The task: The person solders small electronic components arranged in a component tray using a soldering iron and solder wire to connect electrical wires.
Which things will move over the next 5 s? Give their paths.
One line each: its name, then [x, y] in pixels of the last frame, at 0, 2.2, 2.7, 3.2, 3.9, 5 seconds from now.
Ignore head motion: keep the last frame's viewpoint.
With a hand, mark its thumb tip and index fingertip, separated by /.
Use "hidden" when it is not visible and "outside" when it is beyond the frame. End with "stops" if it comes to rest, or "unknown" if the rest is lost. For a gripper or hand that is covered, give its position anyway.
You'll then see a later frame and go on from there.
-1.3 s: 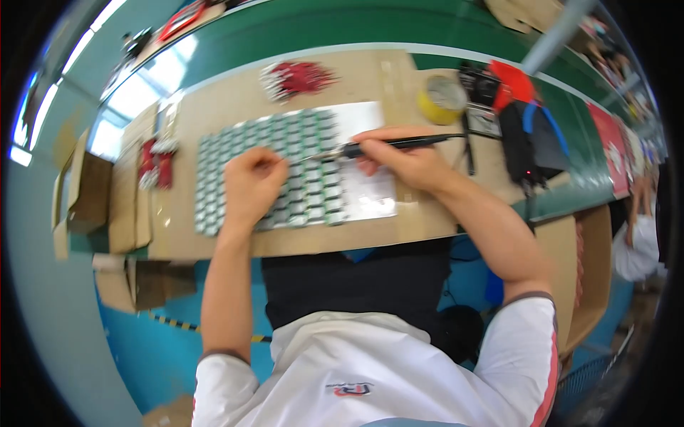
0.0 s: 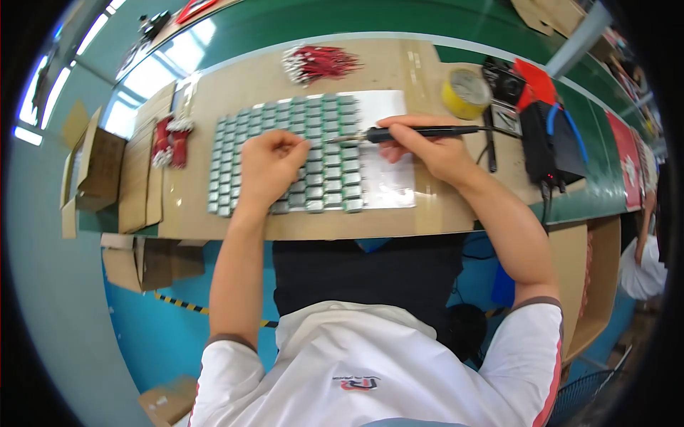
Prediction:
black soldering iron: [404, 132] [395, 140] [401, 138] [398, 135] [417, 135] [398, 147]
thin solder wire: [314, 143] [315, 150] [316, 154] [311, 152] [314, 138] [313, 157]
left hand: [307, 145]/[303, 149] [309, 154]/[304, 154] [304, 156]/[300, 156] [298, 152]/[295, 154] [301, 141]/[295, 143] [304, 160]/[300, 161]
right hand: [394, 132]/[381, 127] [391, 138]/[377, 132] [388, 140]/[375, 135] [379, 141]/[367, 136] [405, 132]/[390, 126] [393, 149]/[380, 141]

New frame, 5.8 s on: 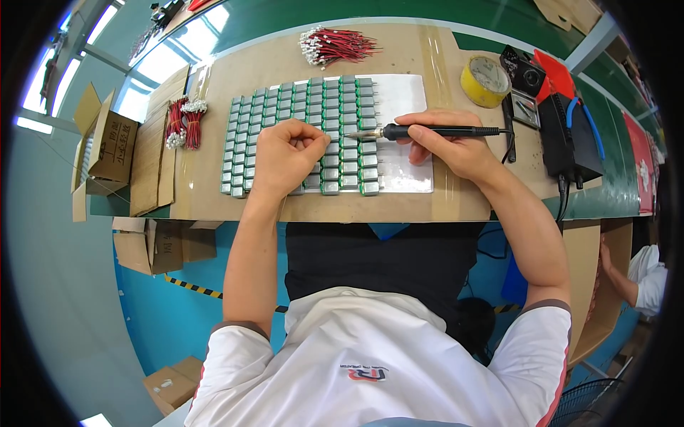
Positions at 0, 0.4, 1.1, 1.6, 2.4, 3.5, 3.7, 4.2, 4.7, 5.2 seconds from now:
thin solder wire: [333, 137] [335, 137] [333, 136] [333, 139] [335, 140] [335, 145] [336, 144] [338, 144] [340, 145] [328, 119]
left hand: [324, 142]/[321, 142] [326, 141]/[321, 140] [324, 141]/[321, 140] [325, 143]/[321, 142] [325, 144]/[320, 143] [326, 148]/[322, 148] [326, 147]/[322, 147] [326, 148]/[325, 148] [329, 149]/[329, 146] [321, 126]/[319, 121]

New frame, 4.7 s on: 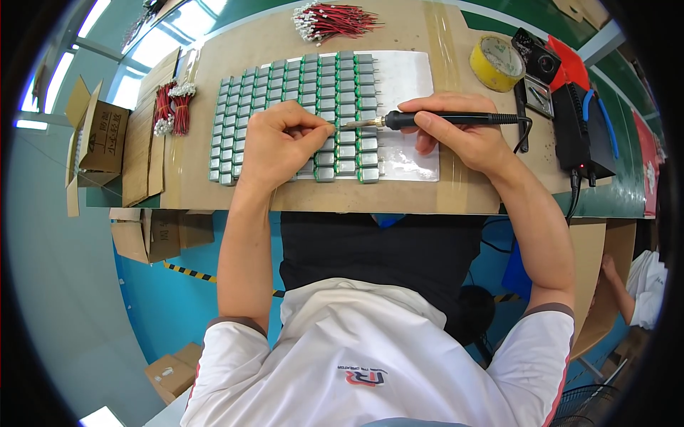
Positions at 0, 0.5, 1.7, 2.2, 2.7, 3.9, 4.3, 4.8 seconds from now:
thin solder wire: [337, 127] [323, 98] [327, 129] [329, 129] [332, 130] [332, 138] stops
left hand: [325, 131]/[324, 128] [314, 106]/[313, 100] [316, 133]/[311, 133] [317, 133]/[312, 134] [318, 134]/[316, 133] [319, 141]/[318, 141] stops

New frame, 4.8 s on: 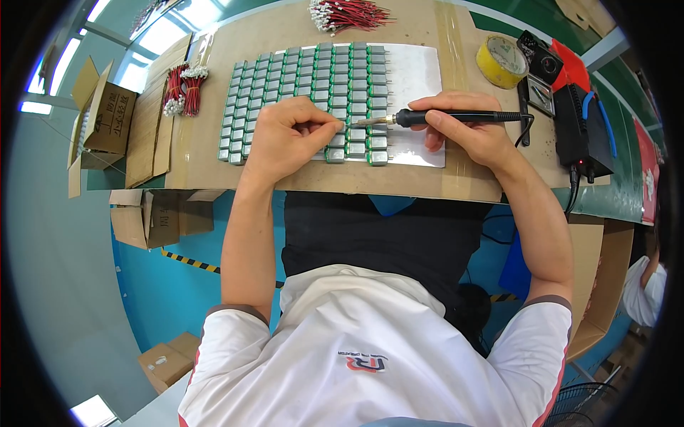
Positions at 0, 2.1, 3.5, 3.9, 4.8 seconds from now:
left hand: [334, 128]/[334, 124] [329, 132]/[328, 131] [328, 132]/[326, 130] [327, 131]/[324, 131] [329, 140]/[326, 139]

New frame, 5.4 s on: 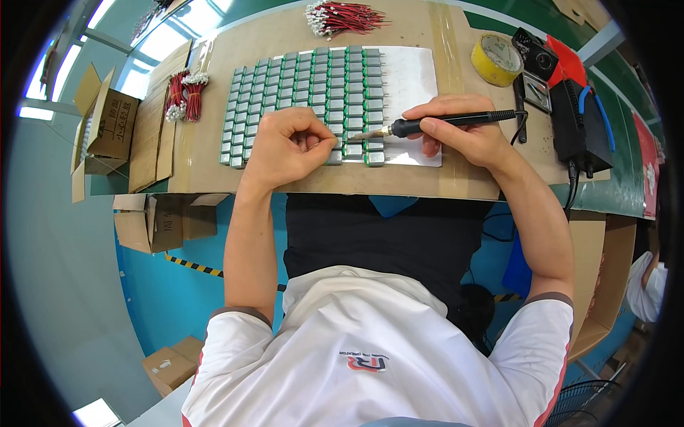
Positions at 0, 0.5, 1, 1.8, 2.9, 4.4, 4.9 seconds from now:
black soldering iron: hidden [428, 124] [435, 117] [433, 139] [430, 142] stops
thin solder wire: [341, 139] [341, 139] [342, 128] [328, 151] [335, 150] [337, 154] [340, 156]
left hand: [328, 143]/[327, 141] [330, 144]/[328, 141] [331, 132]/[327, 132] [321, 156]/[315, 157] [327, 156]/[321, 158] [327, 158]/[324, 161] [328, 159]/[325, 163]

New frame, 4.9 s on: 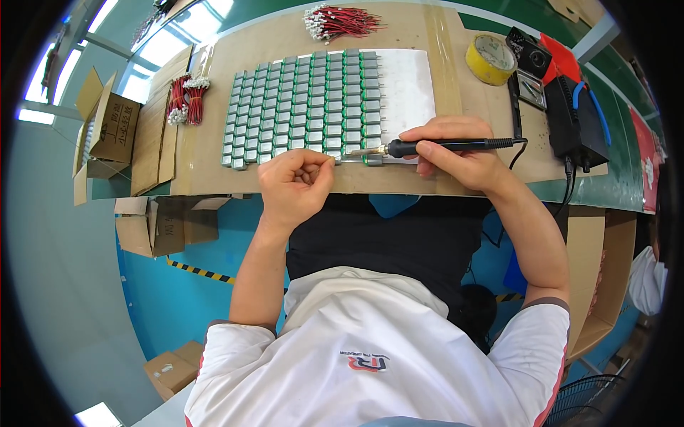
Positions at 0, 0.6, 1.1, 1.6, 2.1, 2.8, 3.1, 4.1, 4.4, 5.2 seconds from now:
black soldering iron: [427, 146] [428, 145] [430, 140] [410, 135] [415, 137] [407, 124] [421, 89] [443, 51] [436, 54] [434, 56]
thin solder wire: [339, 157] [340, 157] [331, 152] [368, 156] [391, 161] [307, 103] [305, 92] [339, 45] [345, 57] [346, 59]
left hand: [327, 160]/[325, 163] [329, 159]/[328, 158] [325, 157]/[320, 160] [359, 162]/[356, 166] [375, 162]/[372, 163] [298, 114]/[293, 115] [291, 101]/[278, 104] [330, 47]/[325, 51] [332, 59]/[328, 62] [332, 63]/[328, 66]
right hand: [423, 149]/[406, 140] [422, 147]/[407, 139] [426, 143]/[410, 132] [402, 164]/[396, 141] [410, 161]/[403, 148] [401, 141]/[390, 126] [406, 92]/[396, 79] [436, 41]/[423, 41] [433, 45]/[419, 46] [429, 48]/[416, 49]

